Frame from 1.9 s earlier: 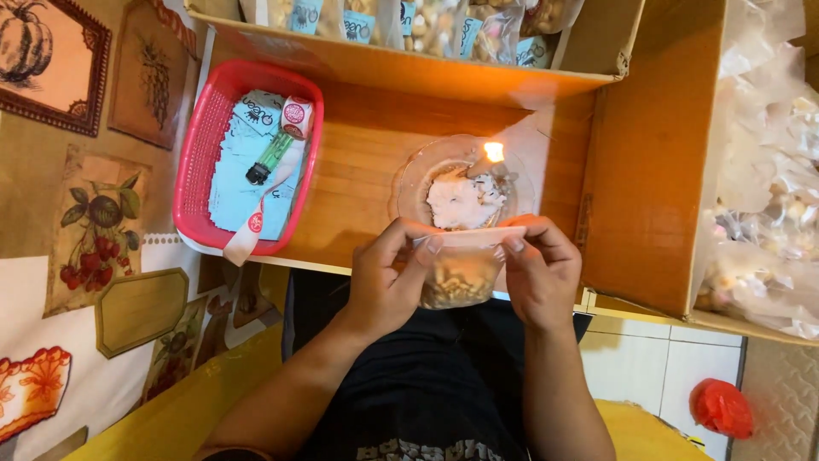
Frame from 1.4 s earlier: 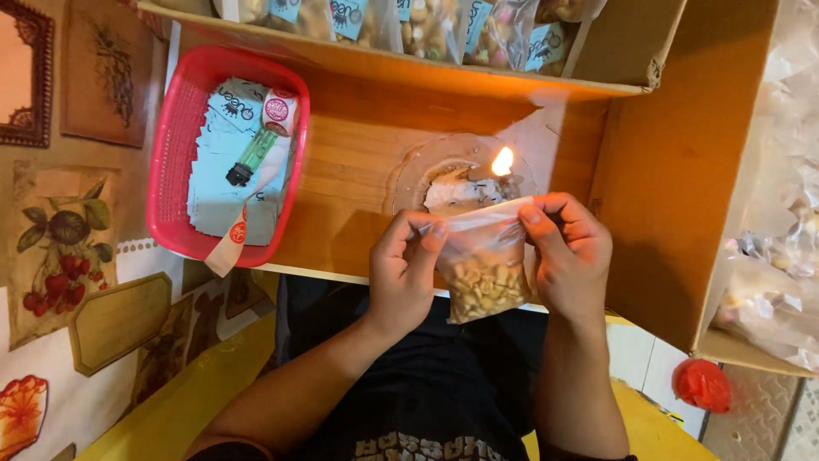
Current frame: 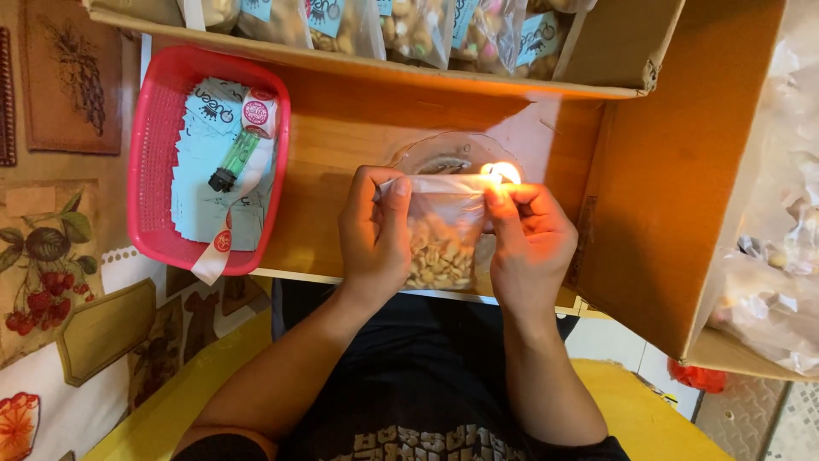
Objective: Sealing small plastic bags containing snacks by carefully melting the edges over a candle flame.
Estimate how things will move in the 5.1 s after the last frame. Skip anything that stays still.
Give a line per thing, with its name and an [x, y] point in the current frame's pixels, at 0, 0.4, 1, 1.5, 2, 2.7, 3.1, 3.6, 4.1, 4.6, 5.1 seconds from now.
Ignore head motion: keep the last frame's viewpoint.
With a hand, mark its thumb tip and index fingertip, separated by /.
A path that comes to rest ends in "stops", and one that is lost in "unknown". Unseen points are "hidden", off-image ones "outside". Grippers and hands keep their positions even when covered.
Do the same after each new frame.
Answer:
small clear plastic bag of tan snacks: [444, 236] [445, 236] [433, 260] [426, 263] [421, 226] [428, 213] [431, 215] [434, 241] [429, 231] [438, 219] [445, 210]
left hand: [398, 181]/[407, 195] [398, 181]/[407, 195] [398, 213]/[409, 221] [397, 213]/[408, 219] [406, 163]/[410, 171] [414, 149]/[419, 156] [416, 152]/[423, 160] [425, 185]/[426, 197] [418, 176]/[424, 185] [424, 155]/[429, 165] [430, 144]/[438, 152]
right hand: [494, 188]/[492, 207] [494, 188]/[495, 202] [487, 214]/[485, 217] [486, 235]/[489, 240] [482, 211]/[483, 222] [491, 197]/[488, 208] [493, 200]/[490, 209] [485, 220]/[484, 225] [468, 231]/[475, 239] [483, 213]/[487, 231] [498, 197]/[491, 211]

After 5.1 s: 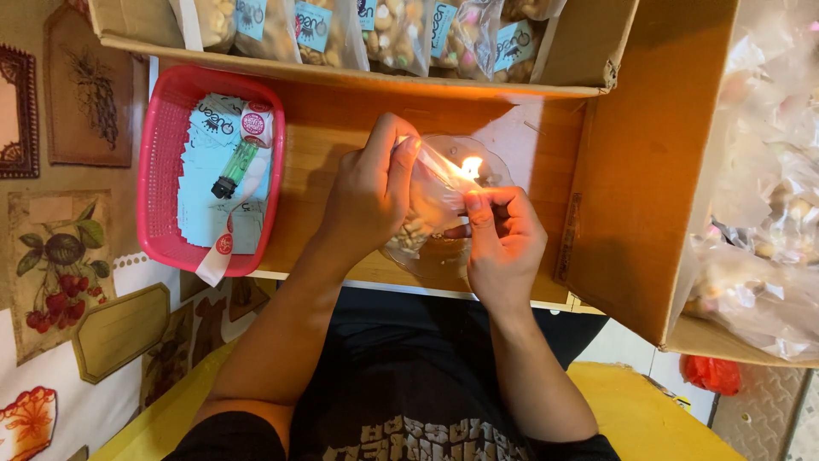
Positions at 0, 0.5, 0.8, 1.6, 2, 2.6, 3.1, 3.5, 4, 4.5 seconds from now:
small clear plastic bag of tan snacks: [426, 205] [427, 204] [429, 205] [422, 231] [422, 223] [431, 211] [433, 210] [421, 237] [416, 258] [421, 258]
left hand: [408, 143]/[416, 151] [409, 139]/[418, 151] [415, 145]/[424, 157] [416, 187]/[421, 188] [420, 165]/[423, 173] [429, 148]/[434, 158] [428, 147]/[435, 159] [416, 192]/[422, 197] [410, 216]/[423, 218] [408, 215]/[422, 220]
right hand: [476, 192]/[472, 206] [476, 194]/[473, 205] [477, 194]/[474, 209] [466, 224]/[472, 231] [477, 211]/[476, 224] [484, 200]/[479, 210] [481, 200]/[478, 208] [464, 235]/[464, 216] [449, 246]/[463, 259] [488, 234]/[460, 238]

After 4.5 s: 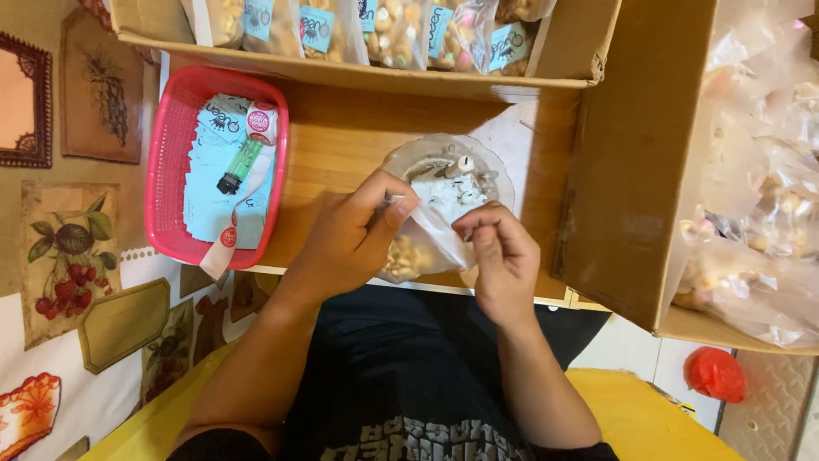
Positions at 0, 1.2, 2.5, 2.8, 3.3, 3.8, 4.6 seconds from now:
small clear plastic bag of tan snacks: [420, 243] [342, 368] [315, 353] [340, 408] [385, 300] [439, 252] [415, 226]
green lighter with black top: [242, 165] [219, 152] [379, 208] [217, 179] [210, 183] stops
left hand: [407, 200]/[420, 206] [336, 325]/[353, 329] [324, 268]/[341, 278] [371, 341]/[388, 344] [379, 228]/[397, 231] [429, 206]/[433, 217] [401, 170]/[408, 179]
right hand: [484, 220]/[457, 227] [230, 191]/[216, 155] [386, 229]/[369, 200] [235, 207]/[214, 160] [455, 271]/[431, 259] [488, 247]/[484, 265] [475, 212]/[464, 221]

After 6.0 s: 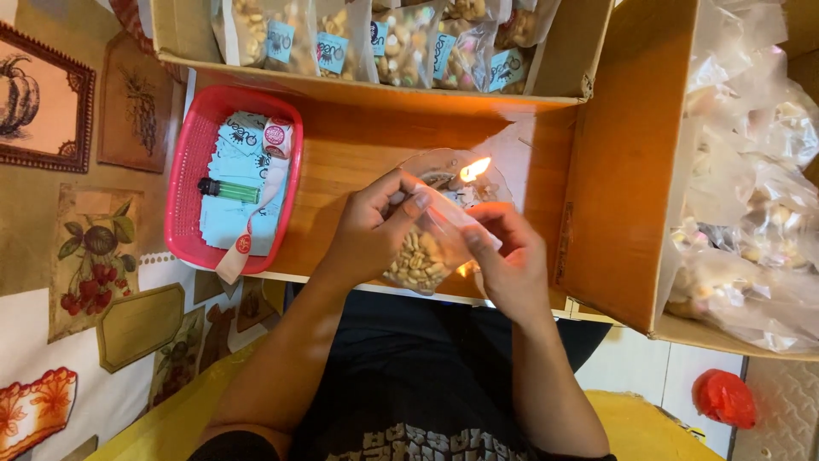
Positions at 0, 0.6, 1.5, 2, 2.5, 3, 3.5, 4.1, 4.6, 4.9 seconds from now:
small clear plastic bag of tan snacks: [429, 246] [433, 228] [433, 227] [425, 261] [433, 258] [433, 252] [423, 281] [431, 287] [433, 279] [431, 232]
left hand: [426, 197]/[434, 207] [429, 171]/[435, 189] [429, 171]/[432, 186] [434, 205]/[432, 229] [442, 205]/[440, 229] [430, 205]/[439, 222] [450, 235]/[447, 256] [452, 248]/[448, 265] [452, 239]/[450, 257] [445, 175]/[444, 202]
right hand: [464, 226]/[465, 221] [468, 208]/[468, 221] [482, 208]/[476, 218] [460, 229]/[472, 257] [455, 237]/[455, 248] [458, 233]/[452, 243] [455, 241]/[455, 249] [460, 244]/[462, 257] [460, 248]/[463, 253] [480, 231]/[480, 244]

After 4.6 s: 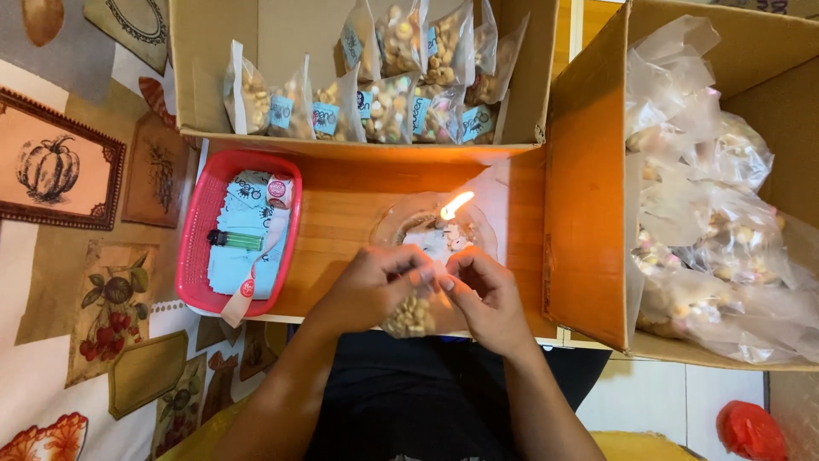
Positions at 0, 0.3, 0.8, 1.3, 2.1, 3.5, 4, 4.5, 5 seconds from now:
small clear plastic bag of tan snacks: [420, 307] [416, 265] [419, 249] [418, 247] [421, 287] [426, 255] [435, 313] [429, 312] [414, 273]
left hand: [433, 269]/[432, 285] [423, 213]/[425, 237] [416, 200]/[422, 220] [414, 195]/[421, 213] [426, 247]/[426, 263] [429, 211]/[433, 225] [450, 264]/[452, 286] [449, 272]/[448, 293] [418, 222]/[418, 243]
right hand: [444, 278]/[447, 283] [462, 262]/[463, 275] [462, 240]/[462, 253] [463, 234]/[464, 247] [446, 259]/[460, 278] [472, 252]/[474, 270] [458, 271]/[457, 280] [458, 280]/[455, 293] [464, 276]/[467, 293]

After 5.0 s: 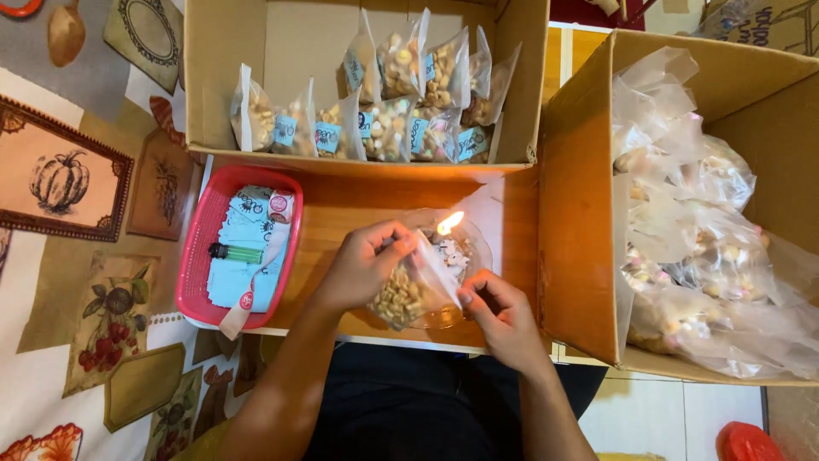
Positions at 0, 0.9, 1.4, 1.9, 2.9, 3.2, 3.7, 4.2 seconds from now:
small clear plastic bag of tan snacks: [411, 286] [423, 274] [428, 285] [441, 332] [418, 273] [421, 273] [429, 288] [443, 329]
left hand: [415, 236]/[415, 257] [423, 223]/[428, 241] [430, 237]/[430, 252] [452, 287]/[449, 305] [425, 224]/[419, 246] [430, 225]/[428, 244] [439, 247]/[439, 260] [457, 288]/[450, 306]
right hand: [459, 290]/[462, 306] [478, 273]/[476, 292] [483, 286]/[481, 301] [470, 289]/[464, 296] [465, 272]/[465, 291] [470, 272]/[469, 291] [478, 287]/[478, 306] [464, 280]/[459, 289]

